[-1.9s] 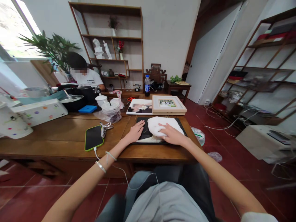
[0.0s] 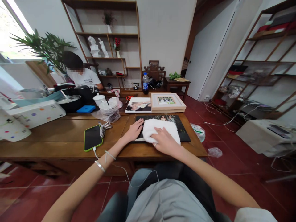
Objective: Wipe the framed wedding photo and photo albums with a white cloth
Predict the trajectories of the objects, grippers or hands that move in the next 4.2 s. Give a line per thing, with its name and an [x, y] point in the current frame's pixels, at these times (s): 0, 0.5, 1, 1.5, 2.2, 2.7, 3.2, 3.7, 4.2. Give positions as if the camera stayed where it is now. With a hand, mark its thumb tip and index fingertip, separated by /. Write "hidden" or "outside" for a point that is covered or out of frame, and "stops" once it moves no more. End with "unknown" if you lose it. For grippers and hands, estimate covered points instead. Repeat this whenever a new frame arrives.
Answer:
white fluffy cloth: [161, 131] [157, 114] [165, 115] [180, 119] [176, 121] [171, 124] [166, 126] [182, 122] [177, 117]
right hand: [155, 143]/[149, 137] [151, 117]/[147, 114] [160, 119]/[157, 117] [174, 121]/[171, 119] [172, 127]/[168, 123] [165, 129]/[161, 126] [163, 135]/[157, 131] [182, 126]/[178, 126] [177, 122]/[171, 120]

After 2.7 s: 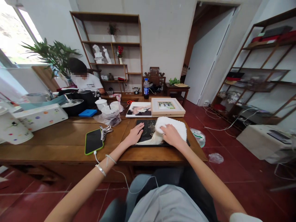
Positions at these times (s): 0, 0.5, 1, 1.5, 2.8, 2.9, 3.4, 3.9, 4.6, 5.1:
white fluffy cloth: [171, 128] [166, 131] [182, 126] [176, 122] [173, 130] [174, 137] [168, 123] [169, 135] [162, 122] [164, 144]
right hand: [165, 134]/[161, 130] [163, 139]/[157, 136] [182, 130]/[178, 131] [176, 127]/[170, 124] [173, 141]/[168, 141] [176, 148]/[170, 149] [165, 129]/[160, 128] [168, 146]/[161, 145] [158, 127]/[154, 126] [162, 160]/[154, 158]

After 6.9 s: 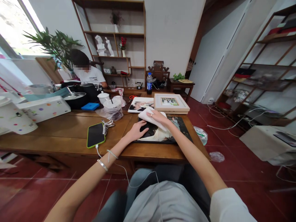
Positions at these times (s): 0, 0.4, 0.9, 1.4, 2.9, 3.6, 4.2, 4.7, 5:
white fluffy cloth: [153, 117] [181, 122] [162, 125] [182, 126] [173, 131] [188, 137] [179, 119] [179, 140] [175, 122]
right hand: [147, 113]/[147, 112] [179, 118]/[177, 118] [154, 126]/[152, 126] [174, 127]/[175, 128] [167, 140]/[160, 135] [184, 147]/[176, 143] [179, 124]/[174, 124] [187, 154]/[177, 152] [172, 123]/[170, 123]

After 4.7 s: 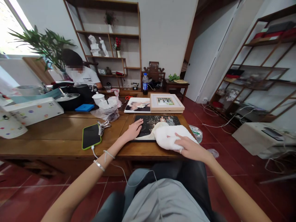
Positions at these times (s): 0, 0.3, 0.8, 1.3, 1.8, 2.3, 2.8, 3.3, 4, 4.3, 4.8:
white fluffy cloth: [175, 138] [170, 121] [172, 130] [170, 125] [167, 127] [163, 126] [163, 125] [162, 125] [162, 135] [162, 128] [160, 122]
right hand: [182, 150]/[173, 149] [168, 121]/[166, 122] [171, 135]/[168, 137] [169, 129]/[163, 129] [165, 135]/[159, 135] [160, 129]/[157, 131] [161, 133]/[154, 131] [160, 132]/[154, 130] [161, 149]/[153, 146] [159, 136]/[152, 133] [155, 129]/[150, 126]

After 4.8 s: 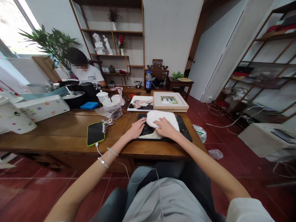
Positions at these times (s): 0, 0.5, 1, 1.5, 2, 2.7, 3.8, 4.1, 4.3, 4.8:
white fluffy cloth: [163, 121] [162, 129] [160, 121] [167, 129] [152, 115] [173, 120] [166, 127] [163, 129] [177, 130] [169, 134]
right hand: [158, 128]/[153, 125] [157, 137]/[151, 134] [154, 128]/[149, 125] [164, 131]/[161, 134] [146, 114]/[145, 114] [168, 123]/[164, 123] [161, 136]/[155, 133] [160, 139]/[153, 136] [174, 138]/[168, 136] [164, 144]/[156, 140]

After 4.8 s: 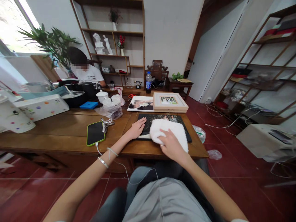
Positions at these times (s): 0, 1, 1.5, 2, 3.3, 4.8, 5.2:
white fluffy cloth: [169, 134] [187, 131] [176, 117] [179, 135] [171, 126] [165, 119] [165, 140]
right hand: [163, 144]/[156, 140] [186, 135]/[182, 137] [173, 119]/[173, 121] [184, 145]/[177, 146] [171, 137]/[162, 134] [161, 126]/[155, 123] [163, 154]/[153, 152]

